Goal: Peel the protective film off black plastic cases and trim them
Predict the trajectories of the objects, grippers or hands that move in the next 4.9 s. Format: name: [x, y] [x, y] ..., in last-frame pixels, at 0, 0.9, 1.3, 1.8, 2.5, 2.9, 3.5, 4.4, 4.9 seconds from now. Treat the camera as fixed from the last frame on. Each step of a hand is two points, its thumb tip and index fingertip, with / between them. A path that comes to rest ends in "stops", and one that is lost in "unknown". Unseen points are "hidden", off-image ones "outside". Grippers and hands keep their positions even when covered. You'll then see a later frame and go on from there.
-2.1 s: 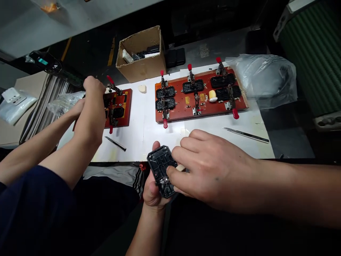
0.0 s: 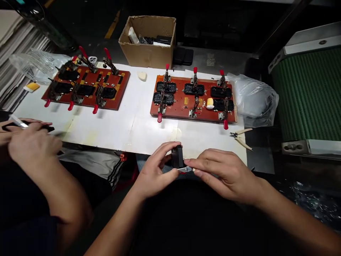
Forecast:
black plastic case: [177, 156] [193, 163] [183, 150] [183, 152] [185, 157] [192, 165] [177, 139] [178, 146] [180, 146]
slim metal utility knife: [189, 169] [211, 152] [200, 156] [199, 154] [197, 165] [210, 153] [220, 141] stops
small yellow and white sponge: [210, 104] [210, 104] [210, 104] [210, 104] [210, 104] [210, 104] [208, 102] [184, 147] [187, 151]
left hand: [179, 169]/[181, 145] [195, 176]/[200, 151] [176, 143]/[177, 134] [186, 162]/[188, 142] [187, 167]/[190, 147] [193, 177]/[200, 154] [178, 140]/[170, 124] [184, 156]/[180, 137] [184, 155]/[181, 137]
right hand: [198, 173]/[183, 166] [200, 151]/[207, 156] [194, 166]/[193, 155] [203, 153]/[192, 151] [202, 167]/[191, 159] [201, 154]/[203, 155] [211, 106]/[210, 106] [187, 149]/[182, 146] [188, 151]/[183, 149]

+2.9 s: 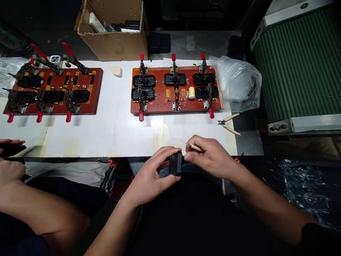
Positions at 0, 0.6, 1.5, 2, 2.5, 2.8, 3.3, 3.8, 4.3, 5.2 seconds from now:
black plastic case: [176, 163] [162, 135] [165, 142] [167, 142] stops
slim metal utility knife: [194, 146] [207, 130] stops
small yellow and white sponge: [192, 92] [189, 90] [171, 143] [174, 146] [174, 138] [171, 132] [170, 129] [176, 145] [175, 140] [192, 90]
left hand: [178, 175]/[183, 150] [162, 137]/[152, 120] [172, 151]/[165, 132] [173, 151]/[167, 132] [174, 151]/[165, 131] [174, 151]/[167, 131] [174, 152]/[167, 133] [174, 153]/[168, 133] [174, 153]/[168, 133] [171, 153]/[166, 134]
right hand: [182, 150]/[187, 150] [192, 95]/[192, 94] [173, 144]/[167, 143] [175, 146]/[169, 145] [173, 140]/[171, 140] [169, 135]/[171, 136] [168, 135]/[171, 135] [173, 142]/[172, 142] [173, 143]/[174, 142] [189, 93]/[193, 93]

